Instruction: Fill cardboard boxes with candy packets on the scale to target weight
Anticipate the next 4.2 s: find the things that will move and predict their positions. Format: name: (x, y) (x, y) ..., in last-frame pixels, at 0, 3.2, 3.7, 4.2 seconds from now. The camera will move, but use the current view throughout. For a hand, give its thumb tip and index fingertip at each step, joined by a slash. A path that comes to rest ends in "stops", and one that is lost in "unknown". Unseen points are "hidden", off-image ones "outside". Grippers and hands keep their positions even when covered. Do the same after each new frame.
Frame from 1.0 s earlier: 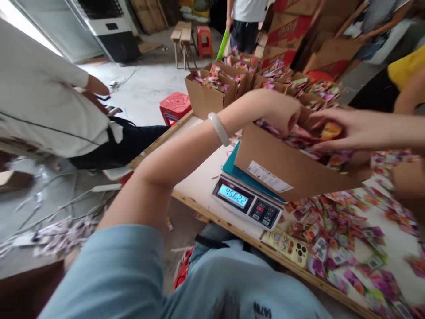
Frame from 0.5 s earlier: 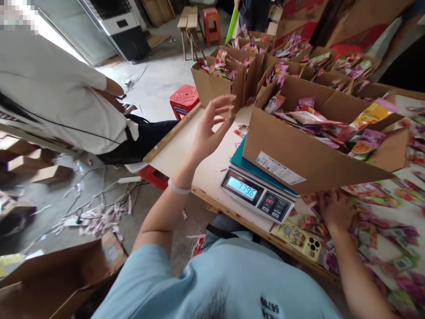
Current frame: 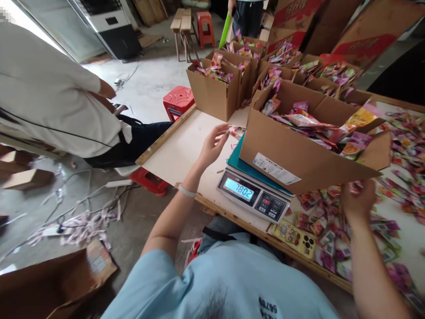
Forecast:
right hand: (345, 178)/(352, 172) (227, 164)/(223, 147) (318, 191)/(337, 189) (295, 183)/(313, 174)

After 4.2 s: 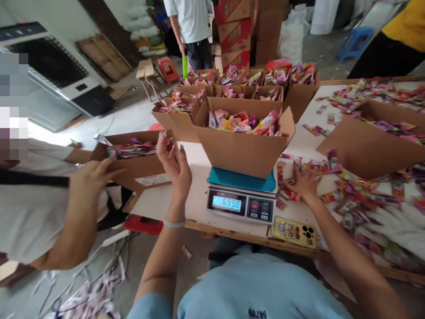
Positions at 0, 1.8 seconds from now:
left hand: (183, 152)/(163, 134) (182, 141)/(182, 124)
right hand: (282, 180)/(295, 166) (309, 169)/(317, 166)

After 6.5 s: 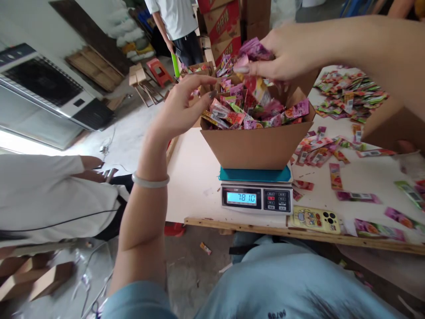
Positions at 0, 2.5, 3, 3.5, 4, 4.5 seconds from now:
open cardboard box of candy packets: (256, 131) (184, 153) (162, 181) (162, 181) (162, 181) hidden
left hand: (215, 97)/(216, 82) (171, 171)/(183, 166) (151, 197)/(156, 196) (155, 146)/(134, 127) (227, 98)/(219, 76) (215, 108)/(207, 82)

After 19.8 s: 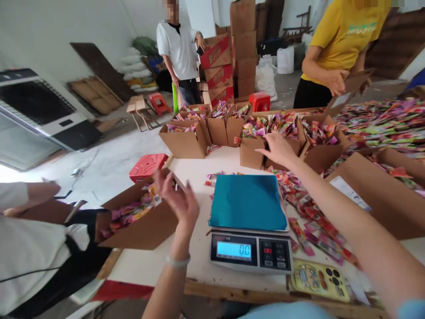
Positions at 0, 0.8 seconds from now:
open cardboard box of candy packets: (256, 144) (236, 137)
right hand: (264, 148)/(268, 140) (235, 132)/(242, 137)

